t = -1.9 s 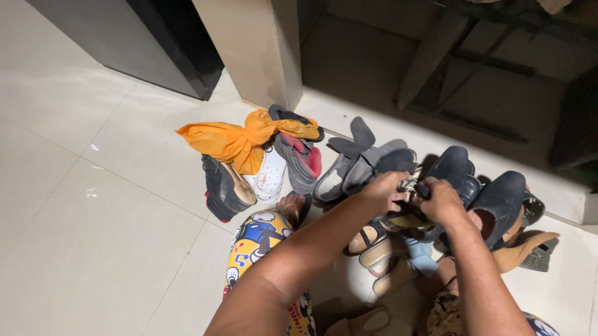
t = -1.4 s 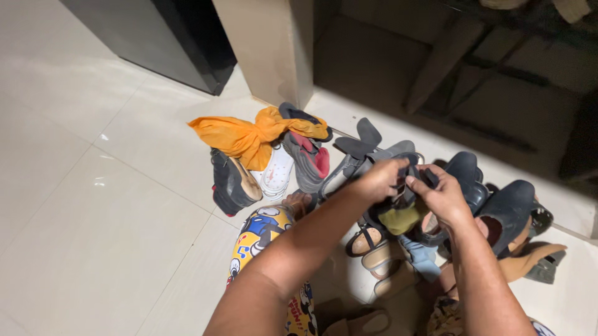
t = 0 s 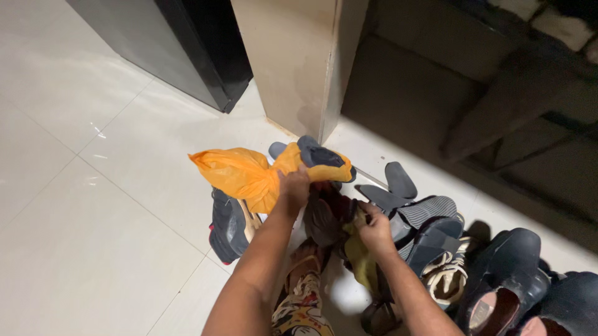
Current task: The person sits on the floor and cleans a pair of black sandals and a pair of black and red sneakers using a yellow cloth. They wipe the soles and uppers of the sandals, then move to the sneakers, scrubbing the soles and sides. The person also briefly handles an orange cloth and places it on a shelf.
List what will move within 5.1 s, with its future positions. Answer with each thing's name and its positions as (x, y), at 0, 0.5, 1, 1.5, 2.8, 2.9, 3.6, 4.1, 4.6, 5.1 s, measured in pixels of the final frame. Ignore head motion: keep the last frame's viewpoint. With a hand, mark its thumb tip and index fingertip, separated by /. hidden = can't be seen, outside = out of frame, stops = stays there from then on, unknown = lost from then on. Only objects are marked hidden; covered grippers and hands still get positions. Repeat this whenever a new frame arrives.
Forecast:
yellow and gray cleaning cloth: (360, 257) (356, 262) (341, 258) (363, 273) outside outside outside outside outside outside
orange cloth bag: (257, 174) (260, 189) (239, 208) (291, 275) outside outside outside (588, 314) (554, 305) outside
dark insole: (320, 154) (299, 174) (281, 187) hidden (312, 238) stops
left hand: (304, 185)/(301, 170) (292, 234)/(290, 232) (283, 239)/(284, 232) (348, 196)/(338, 199) (425, 184)/(414, 168) (461, 226)/(450, 207) (501, 252)/(488, 244) (502, 267)/(475, 244) (481, 259)/(459, 239) (523, 280)/(466, 237)
right hand: (356, 218)/(358, 202) (355, 240)/(350, 232) (342, 247)/(339, 239) (367, 229)/(355, 234) outside outside outside/(515, 303) (504, 325)/(502, 304) (492, 315)/(485, 301) (474, 334)/(483, 330)

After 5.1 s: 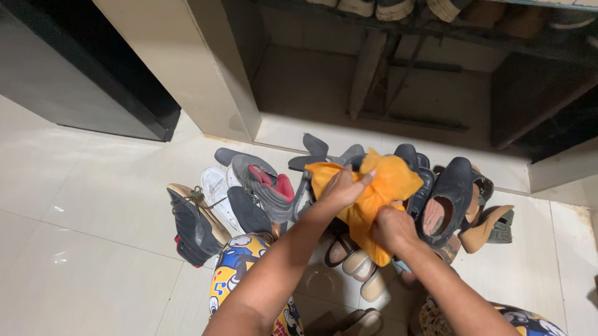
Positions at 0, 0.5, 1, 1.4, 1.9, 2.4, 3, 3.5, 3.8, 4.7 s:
yellow and gray cleaning cloth: (388, 246) (397, 245) (389, 239) (397, 241) (408, 228) (424, 215) (456, 221) (417, 242) (426, 229) (386, 249)
orange cloth bag: (374, 196) (364, 210) (368, 205) (364, 227) (375, 224) (391, 220) (373, 202) (376, 233) (372, 219) (369, 153)
left hand: (376, 173)/(347, 164) (362, 188)/(361, 176) (355, 201)/(367, 196) (360, 196)/(358, 189) (369, 223)/(383, 204) (384, 224)/(382, 210) (384, 198)/(386, 180) (387, 225)/(392, 171) (384, 192)/(370, 186) (341, 130)/(348, 135)
right hand: (374, 228)/(380, 224) (367, 233)/(378, 210) (391, 196)/(387, 191) (384, 217)/(376, 208) (405, 200)/(399, 187) (427, 187)/(426, 180) (377, 221)/(396, 171) (392, 213)/(388, 205) (405, 197)/(413, 193) (375, 178)/(369, 170)

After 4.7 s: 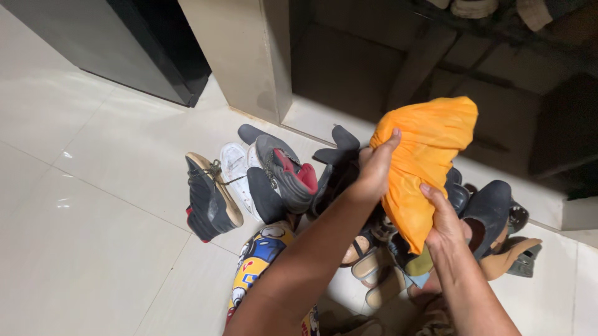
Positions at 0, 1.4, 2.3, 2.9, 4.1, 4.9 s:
orange cloth bag: (420, 159) outside outside (361, 42) (366, 53) outside
left hand: (397, 130)/(400, 135) outside outside (346, 47)/(347, 47) (375, 0)/outside outside
right hand: (423, 187)/(413, 177) (384, 22)/(384, 24) outside (361, 92)/(366, 82) (378, 78)/(378, 69) outside

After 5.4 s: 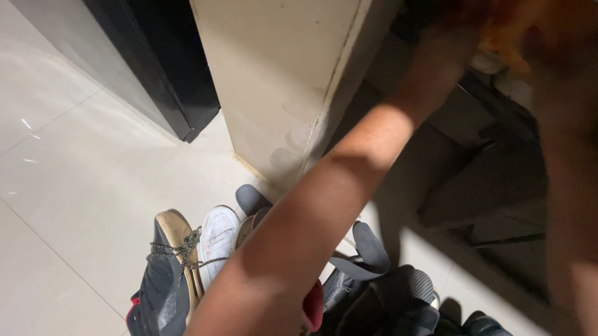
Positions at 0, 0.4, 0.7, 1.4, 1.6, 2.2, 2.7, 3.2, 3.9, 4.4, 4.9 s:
orange cloth bag: (514, 28) (523, 40) hidden hidden hidden hidden hidden hidden hidden hidden hidden
gray high-top sneaker with red lining: (280, 257) (280, 257) (280, 257) (280, 257) (280, 257) (280, 257) (285, 291) (303, 289) (314, 301) (307, 296) (307, 296)
dark sneaker with white sole: hidden hidden hidden hidden hidden hidden (246, 250) (270, 274) (276, 282) (272, 283) (272, 280)
left hand: (473, 41)/(481, 30) (515, 27)/(516, 16) (481, 16)/(485, 7) (391, 165)/(387, 145) (392, 166)/(382, 145) (322, 225)/(322, 215) (222, 313)/(217, 310) (273, 315)/(267, 308) (271, 319)/(255, 304) (275, 321)/(265, 304) (280, 324)/(274, 309)
right hand: (537, 27)/(558, 1) (547, 9)/outside outside (507, 2)/outside (500, 0)/outside (333, 228)/(342, 202) (294, 332)/(305, 296) outside/(307, 305) outside outside outside

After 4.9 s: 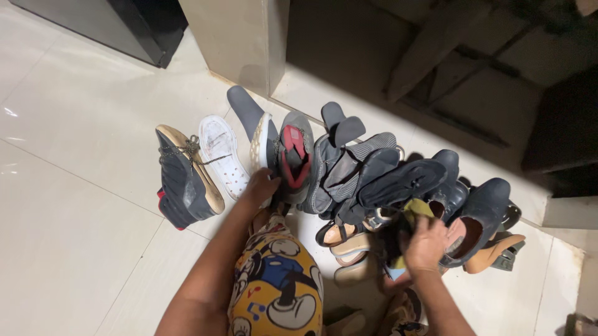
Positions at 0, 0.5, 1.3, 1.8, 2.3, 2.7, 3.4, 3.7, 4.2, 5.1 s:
yellow and gray cleaning cloth: (413, 222) (424, 247) (348, 230) (394, 278) (397, 311) (404, 318) (423, 330) (432, 335) outside outside
gray high-top sneaker with red lining: (295, 159) (296, 155) (296, 149) (329, 222) (335, 239) (372, 229) (399, 183) (395, 180) (409, 183) (422, 189)
left hand: (279, 179)/(273, 173) (359, 113)/(349, 103) (309, 173)/(307, 175) (336, 208)/(329, 205) (368, 274)/(366, 262) (382, 295)/(381, 284) (353, 181)/(382, 188) (378, 194)/(377, 192) (378, 211)/(380, 196) (400, 217)/(404, 203)
right hand: (405, 234)/(418, 216) (451, 219)/(452, 217) (375, 226)/(368, 214) (387, 230)/(379, 228) (373, 228)/(367, 238) (387, 252)/(385, 244) (411, 245)/(424, 215) (409, 244)/(421, 216) (415, 243)/(433, 214) (425, 240)/(444, 212)

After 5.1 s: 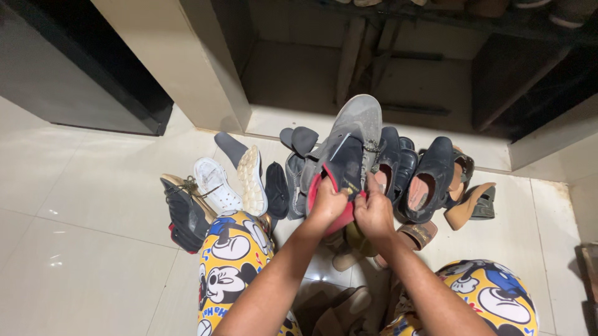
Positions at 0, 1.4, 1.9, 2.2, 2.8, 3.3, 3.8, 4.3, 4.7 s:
yellow and gray cleaning cloth: (364, 243) (359, 228) (404, 219) hidden hidden hidden (416, 144) (382, 134) (382, 132)
gray high-top sneaker with red lining: (346, 159) (350, 141) (367, 168) (341, 178) (337, 170) (347, 171) (346, 159) (347, 162) (351, 162)
left hand: (347, 188)/(346, 176) (318, 174)/(335, 159) (337, 183)/(350, 181) (332, 174)/(345, 170) (351, 158)/(362, 154) (364, 154)/(375, 151) (378, 136)/(390, 133) (362, 152)/(377, 148) (324, 127)/(361, 136)
right hand: (361, 195)/(370, 171) (359, 184)/(364, 152) (353, 185)/(361, 174) (335, 207)/(333, 191) (345, 207)/(345, 184) (339, 215)/(336, 190) (461, 70)/(450, 61) (378, 149)/(390, 126) (380, 143)/(384, 123)

